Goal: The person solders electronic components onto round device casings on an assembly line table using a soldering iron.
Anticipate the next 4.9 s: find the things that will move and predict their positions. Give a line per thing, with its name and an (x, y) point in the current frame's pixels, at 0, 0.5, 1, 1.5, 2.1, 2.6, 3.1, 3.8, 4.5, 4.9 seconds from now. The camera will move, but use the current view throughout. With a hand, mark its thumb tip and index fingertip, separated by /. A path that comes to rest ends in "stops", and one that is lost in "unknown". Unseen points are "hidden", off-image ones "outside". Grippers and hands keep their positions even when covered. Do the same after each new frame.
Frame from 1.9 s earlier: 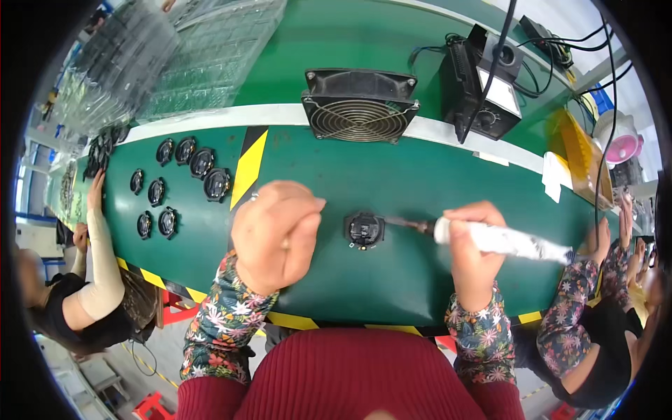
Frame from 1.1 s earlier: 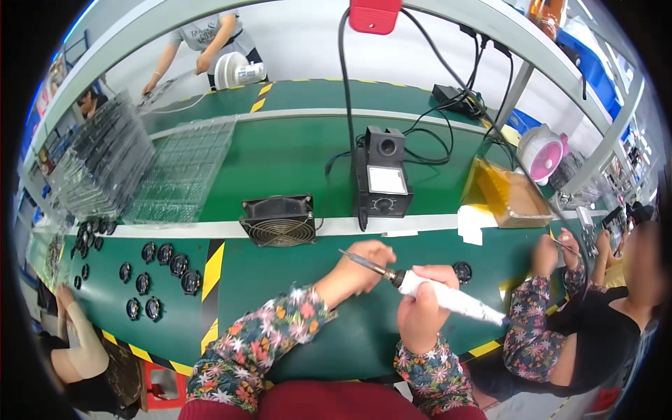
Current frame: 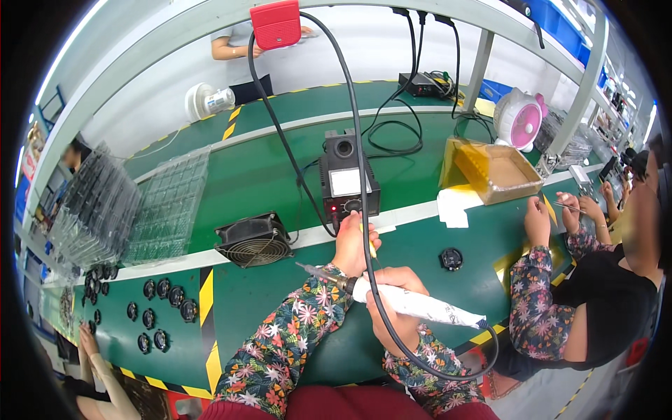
white-handled soldering iron: (397, 299) (399, 292) (400, 290) (399, 290) (399, 288) (384, 264) (335, 308) (336, 289) (352, 305) (356, 309)
yellow-handled screwdriver: (371, 247) (370, 245) (373, 245) (372, 246) (374, 246) (326, 350) hidden hidden (179, 378) (197, 369)
left hand: (354, 211)/(361, 214) (355, 211)/(364, 214) (357, 209)/(365, 214) (357, 209)/(364, 214) (358, 208)/(366, 217) (347, 359)/(352, 350) (436, 379)/(434, 363) outside (197, 336)/(191, 328) (200, 316)/(195, 308)
right hand: (362, 291)/(368, 280) (369, 282)/(373, 272) (371, 280)/(375, 271) (371, 281)/(373, 272) (375, 280)/(377, 269) (376, 249)/(366, 249) (296, 294)/(301, 284) (302, 283)/(304, 268) (339, 303)/(342, 282) (328, 308)/(328, 293)

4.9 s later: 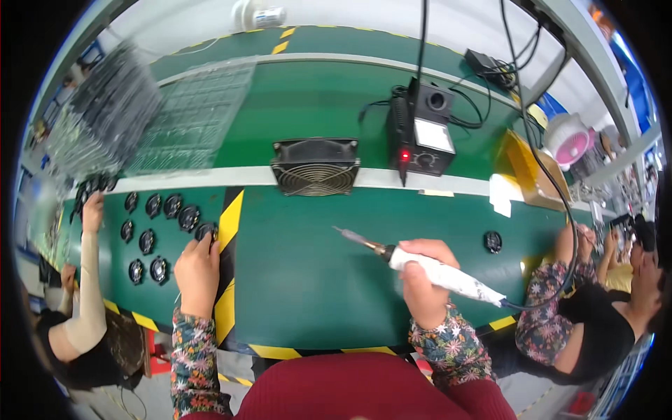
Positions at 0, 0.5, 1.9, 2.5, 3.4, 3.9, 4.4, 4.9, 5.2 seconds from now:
white-handled soldering iron: (434, 271) (437, 270) (439, 261) (446, 255) (429, 267) (405, 270) (401, 271) stops
yellow-handled screwdriver: (202, 312) (243, 299) outside outside (265, 275) (293, 277) (296, 284) (292, 278) (291, 278)
round black device casing: (207, 233) (318, 269) stops
left hand: (214, 245)/(209, 234) (309, 289)/(316, 275) outside outside (246, 279)/(269, 256) (308, 290)/(302, 270) (322, 289)/(304, 276) (316, 279)/(301, 273) (317, 280)/(300, 272)
right hand: (403, 264)/(405, 248) (409, 261)/(409, 245) (406, 248)/(408, 240) (414, 239)/(417, 233) (394, 255)/(394, 249) (368, 265)/(370, 259) (361, 268)/(364, 261) (354, 269)/(359, 261) (353, 268)/(359, 261)

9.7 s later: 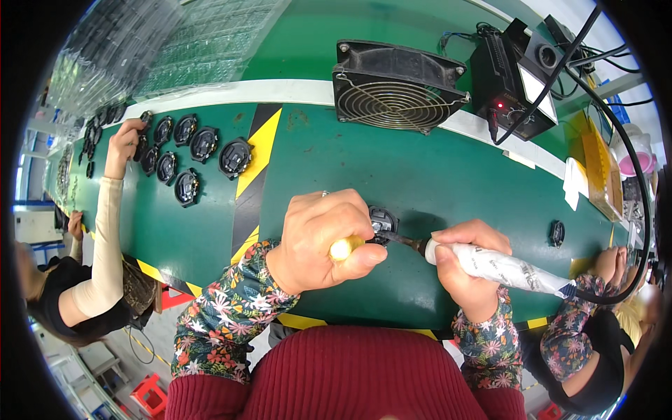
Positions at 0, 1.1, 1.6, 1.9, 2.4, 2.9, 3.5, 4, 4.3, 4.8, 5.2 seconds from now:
white-handled soldering iron: (481, 261) (474, 259) (504, 260) (520, 245) (529, 248) (476, 225) (486, 221) (494, 265) (490, 277) (477, 270) (474, 266)
yellow-handled screwdriver: (348, 247) (350, 243) (313, 234) (312, 233) (188, 234) hidden hidden (335, 275) (345, 260) (343, 268) (341, 266)
round black device casing: (379, 225) (379, 225) (379, 225) (410, 217) (559, 218) stops
round black device casing: (235, 157) (235, 157) (235, 157) (235, 157) (235, 155) (299, 193) (383, 243) (378, 236) stops
left hand: (392, 253)/(358, 238) (395, 250)/(360, 235) (351, 227)/(351, 208) (386, 256)/(408, 231) (246, 168)/(240, 159) (289, 203)/(283, 188) (367, 268)/(368, 247) (340, 308)/(345, 247) (380, 289)/(361, 247) (381, 289)/(359, 254) (378, 278)/(356, 254)
right hand: (433, 247)/(440, 238) (424, 245)/(434, 238) (462, 239)/(468, 228) (490, 235)/(506, 214) (492, 232)/(503, 217) (445, 223)/(450, 220) (458, 220)/(456, 227) (455, 250)/(461, 242) (448, 262)/(456, 252) (432, 257)/(443, 249) (427, 252)/(441, 249)

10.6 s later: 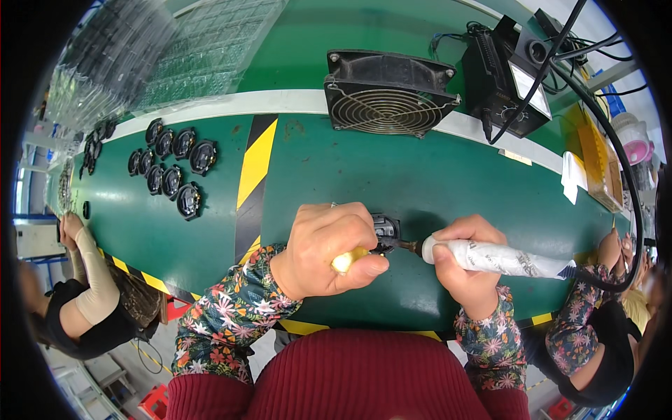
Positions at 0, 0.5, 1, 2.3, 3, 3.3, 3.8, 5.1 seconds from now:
white-handled soldering iron: (479, 256) (483, 259) (526, 242) (512, 243) (495, 252) (489, 251) (482, 250) (481, 249)
yellow-handled screwdriver: (350, 258) (346, 257) (300, 244) (290, 263) (353, 255) (357, 263) stops
round black device casing: (381, 233) (381, 233) (404, 232) hidden hidden hidden hidden hidden
round black device casing: (203, 156) (203, 156) (203, 156) (387, 230) stops
left hand: (391, 265)/(362, 249) (389, 273)/(362, 244) (388, 258)/(400, 231) (380, 257)/(381, 235) (389, 269)/(369, 237) (395, 281)/(370, 246) (391, 268)/(366, 246) (394, 269)/(370, 246)
right hand: (428, 248)/(441, 240) (434, 247)/(446, 241) (494, 231)/(509, 213) (479, 228)/(482, 217) (454, 237)/(459, 230) (446, 237)/(453, 231) (437, 236)/(446, 232) (434, 234)/(445, 231)

